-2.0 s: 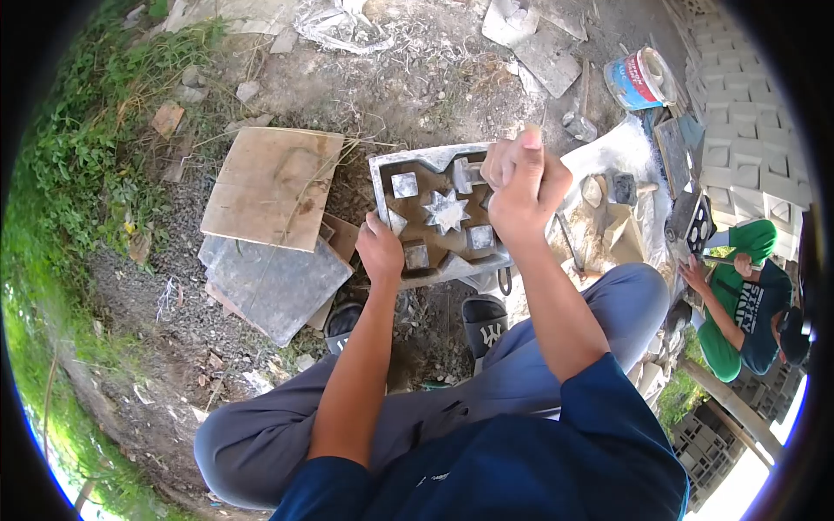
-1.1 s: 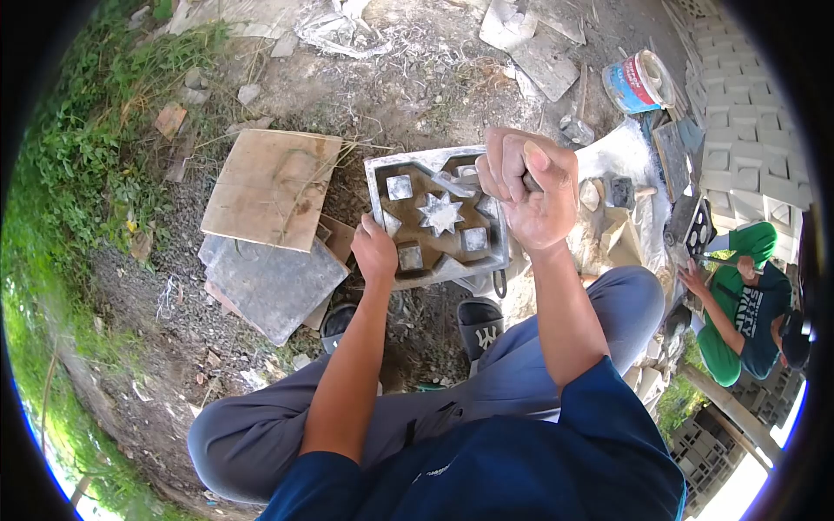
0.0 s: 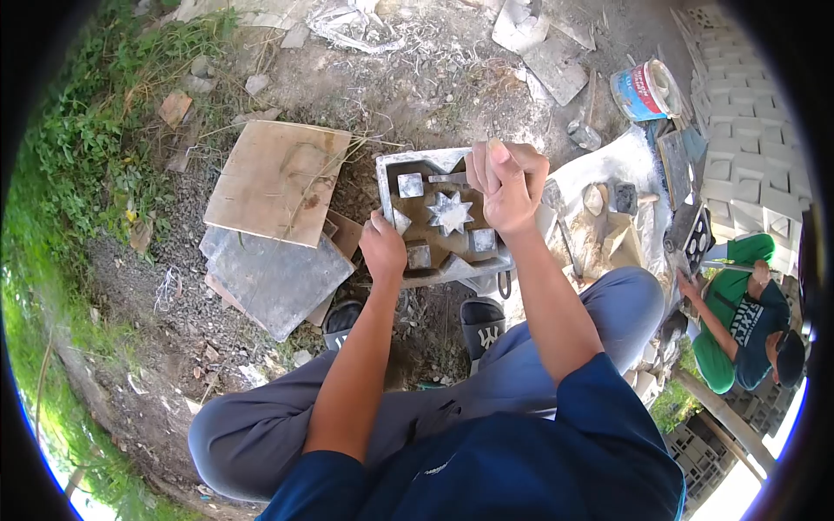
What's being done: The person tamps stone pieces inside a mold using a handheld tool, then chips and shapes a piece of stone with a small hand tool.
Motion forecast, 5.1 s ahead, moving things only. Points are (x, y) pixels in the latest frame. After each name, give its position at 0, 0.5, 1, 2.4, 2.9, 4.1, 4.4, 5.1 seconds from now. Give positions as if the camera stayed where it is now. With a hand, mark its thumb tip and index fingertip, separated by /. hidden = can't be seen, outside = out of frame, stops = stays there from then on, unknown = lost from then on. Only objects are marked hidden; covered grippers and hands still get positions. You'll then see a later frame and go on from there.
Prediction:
T-shaped metal tamping tool: (456, 178) (466, 190) (460, 191) (453, 190) (459, 188) (473, 169) (491, 203) (468, 198)
left hand: (375, 208)/(387, 215) (373, 213)/(383, 220) (376, 208)/(385, 214) (375, 212)/(384, 218) (373, 213)/(384, 222) (375, 211)/(384, 222) (375, 212)/(384, 221) (386, 196)/(367, 186)
right hand: (500, 141)/(502, 188) (508, 146)/(509, 203) (479, 146)/(492, 192) (484, 132)/(485, 185) (514, 120)/(503, 182) (455, 173)/(477, 170) (467, 211)/(477, 200) (457, 218)/(475, 199)

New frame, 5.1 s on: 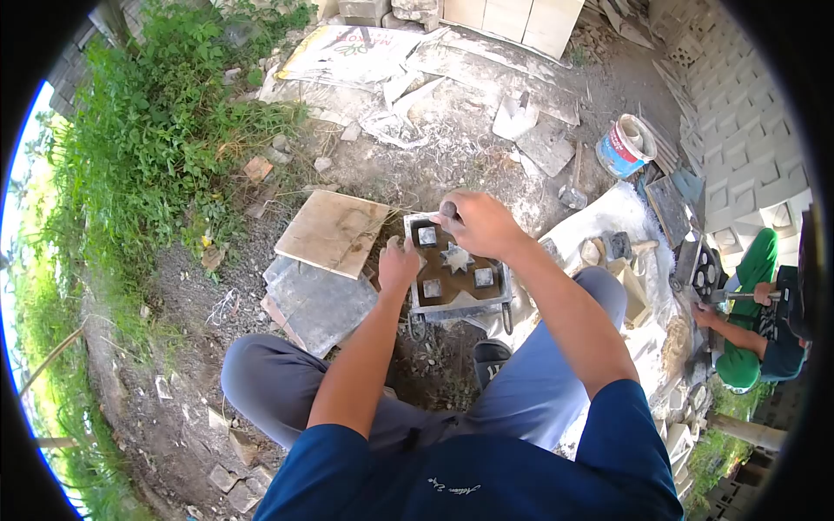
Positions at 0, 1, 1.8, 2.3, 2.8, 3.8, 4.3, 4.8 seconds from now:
left hand: (408, 238)/(396, 235) (421, 235)/(407, 207) (416, 238)/(401, 214) (418, 239)/(404, 217) (420, 237)/(406, 218) (416, 239)/(401, 224) stops
right hand: (439, 222)/(452, 215) (446, 202)/(456, 197) (430, 203)/(440, 192) (439, 205)/(450, 189) (436, 202)/(448, 194) (434, 201)/(447, 196) (437, 211)/(442, 192) (444, 213)/(449, 191)

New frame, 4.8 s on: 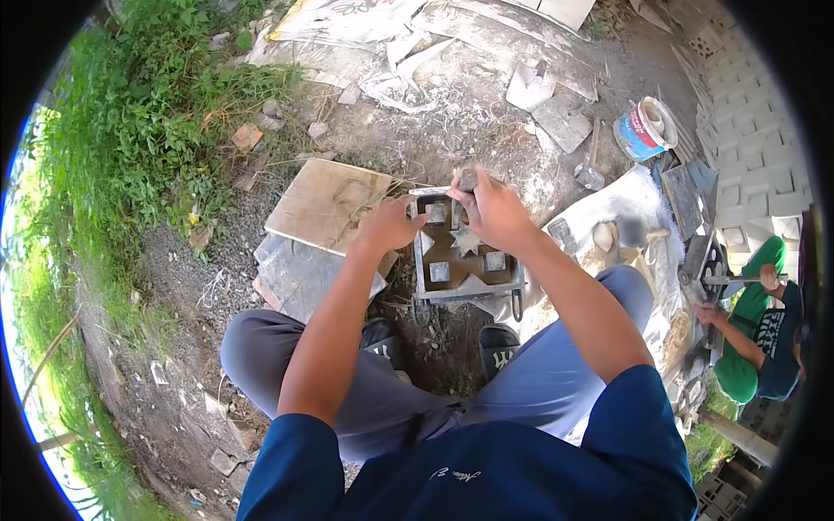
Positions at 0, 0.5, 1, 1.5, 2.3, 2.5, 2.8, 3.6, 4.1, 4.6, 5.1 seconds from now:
T-shaped metal tamping tool: (463, 191) (464, 187) (467, 189) (470, 187) (468, 188) (467, 188) (467, 188) (465, 189) (472, 188) (517, 176) (512, 178)
left hand: (426, 219)/(410, 201) (426, 218)/(409, 200) (426, 216)/(410, 197) (426, 219)/(412, 200) (425, 217)/(409, 200) (426, 215)/(410, 197) (426, 217)/(411, 199) (424, 219)/(410, 200) (429, 216)/(415, 199) (448, 210)/(435, 182) (458, 250)/(442, 181)
right hand: (460, 194)/(466, 169) (464, 193)/(470, 176) (460, 189)/(465, 172) (463, 188)/(466, 176) (458, 189)/(466, 177) (462, 189)/(469, 179) (456, 194)/(460, 184) (459, 193)/(468, 172) (464, 197)/(466, 195) (512, 172)/(516, 167) (507, 178)/(508, 169)

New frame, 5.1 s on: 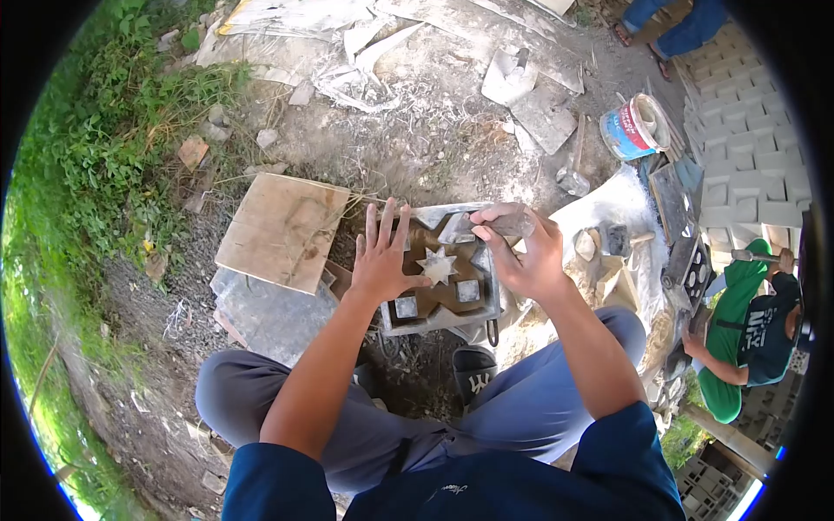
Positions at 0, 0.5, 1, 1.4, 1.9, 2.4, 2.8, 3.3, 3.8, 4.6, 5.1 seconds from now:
T-shaped metal tamping tool: (493, 225) (473, 223) (467, 226) (468, 230) (466, 222) (465, 229) (468, 227) (458, 240) (459, 245) (469, 224) (493, 235)
right hand: (486, 224)/(488, 216) (471, 226)/(474, 214) (464, 234)/(465, 219) (465, 236)/(464, 224) (467, 220)/(467, 216) (457, 233)/(457, 226) (461, 232)/(462, 223) (459, 244)/(454, 235) (461, 244)/(451, 242) (454, 229)/(461, 229) (482, 226)/(496, 219)

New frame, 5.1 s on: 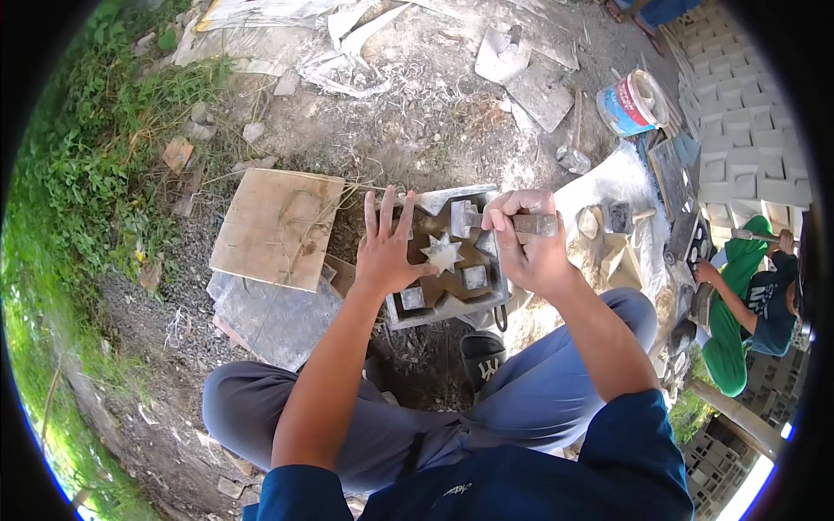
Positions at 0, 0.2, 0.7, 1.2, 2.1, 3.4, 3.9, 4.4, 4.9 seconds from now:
T-shaped metal tamping tool: (506, 223) (502, 224) (483, 220) (494, 214) (499, 242) (496, 211) (551, 208) (544, 232) (515, 251)
right hand: (493, 213)/(508, 205) (489, 226)/(507, 200) (484, 225)/(487, 199) (484, 217)/(496, 200) (490, 240)/(489, 232) (488, 228)/(491, 213) (559, 185)/(556, 186) (522, 197)/(515, 237) (498, 220)/(501, 255)

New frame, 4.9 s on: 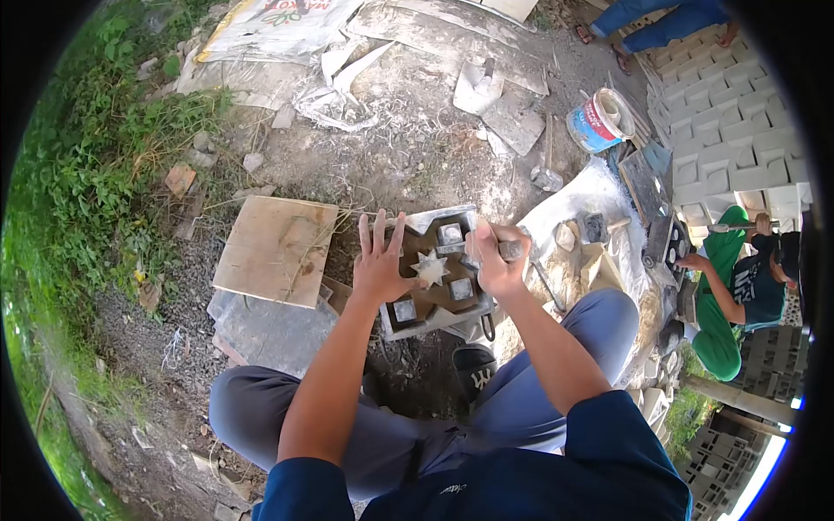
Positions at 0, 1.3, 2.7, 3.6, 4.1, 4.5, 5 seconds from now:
right hand: (476, 225)/(481, 256) (500, 215)/(515, 261) (507, 239)/(510, 272) (498, 226)/(506, 265) (512, 230)/(518, 269) (496, 225)/(507, 263) (534, 236)/(520, 270)

